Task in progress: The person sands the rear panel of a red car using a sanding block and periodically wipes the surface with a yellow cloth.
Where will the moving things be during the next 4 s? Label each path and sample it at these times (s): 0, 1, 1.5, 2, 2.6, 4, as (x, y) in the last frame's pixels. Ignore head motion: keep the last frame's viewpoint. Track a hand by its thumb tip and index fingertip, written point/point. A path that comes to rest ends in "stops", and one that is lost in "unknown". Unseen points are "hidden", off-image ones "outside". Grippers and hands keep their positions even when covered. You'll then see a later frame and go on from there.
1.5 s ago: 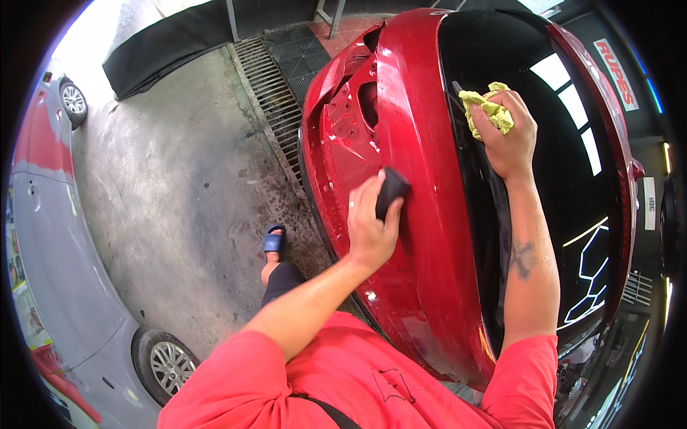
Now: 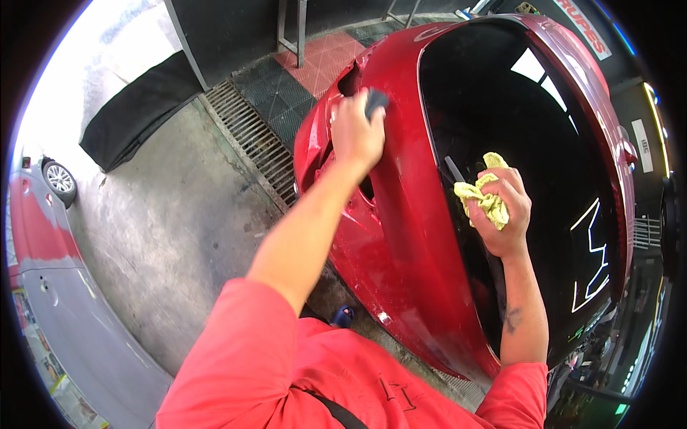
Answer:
black sanding block: (375, 105) (407, 155) (367, 97) (376, 119) (398, 207) (381, 211)
yellow cloth: (484, 196) (485, 203) (483, 199) (481, 198) (483, 194) (474, 152)
left hand: (384, 124)/(366, 105) (407, 162)/(397, 133) (375, 111)/(362, 90) (383, 127)/(367, 108) (402, 202)/(386, 179) (399, 228)/(377, 212)
right hand: (471, 204)/(483, 195) (471, 213)/(485, 203) (471, 210)/(484, 200) (468, 209)/(481, 198) (471, 201)/(483, 193) (465, 155)/(474, 139)

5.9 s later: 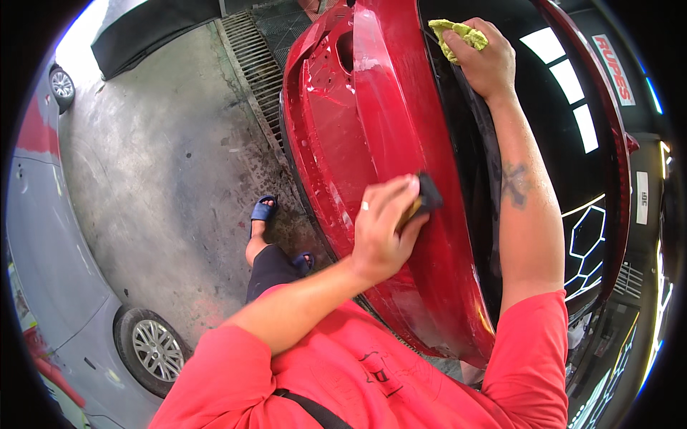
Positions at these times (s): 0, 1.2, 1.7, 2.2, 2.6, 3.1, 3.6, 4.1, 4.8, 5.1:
black sanding block: (423, 197) (366, 32) (362, 6) outside outside (368, 6) (363, 26) outside (390, 56) (388, 6)
yellow cloth: (458, 38) (452, 37) (457, 46) (464, 60) (462, 61) (461, 64) (462, 67) (457, 60) (460, 65) (458, 58)
left hand: (419, 212)/(419, 184) (378, 43)/(361, 31) (371, 12)/(358, 0) (378, 6)/outside (389, 4)/outside (372, 12)/outside (366, 32)/(359, 13) outside (390, 70)/(392, 40) (391, 13)/outside
right hand: (447, 32)/(459, 32) (438, 37)/(451, 34) (442, 49)/(458, 43) (449, 68)/(463, 57) (448, 70)/(461, 59) (447, 75)/(460, 61) (448, 78)/(461, 64) (442, 70)/(455, 56) (444, 76)/(458, 63) (444, 68)/(455, 54)

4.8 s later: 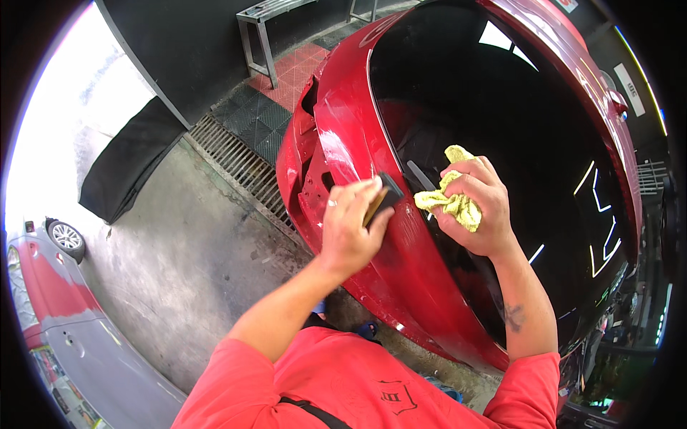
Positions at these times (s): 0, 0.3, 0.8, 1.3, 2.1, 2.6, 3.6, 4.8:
black sanding block: (382, 197) (351, 122) (365, 142) (381, 163) (367, 223) (396, 294) (297, 349) (377, 412)
yellow cloth: (451, 196) (447, 192) (449, 192) (458, 184) (556, 285) (572, 307) outside outside
left hand: (387, 209)/(377, 181) (359, 131)/(342, 111) (372, 154)/(358, 130) (387, 175)/(374, 149) (381, 225)/(358, 213) (412, 293)/(393, 289) (301, 341)/(296, 337) (384, 416)/(366, 401)
right hand: (440, 214)/(449, 197) (437, 208)/(444, 191) (437, 209)/(445, 191) (448, 195)/(456, 180) (544, 299)/(560, 291) (560, 312)/(573, 308) outside outside

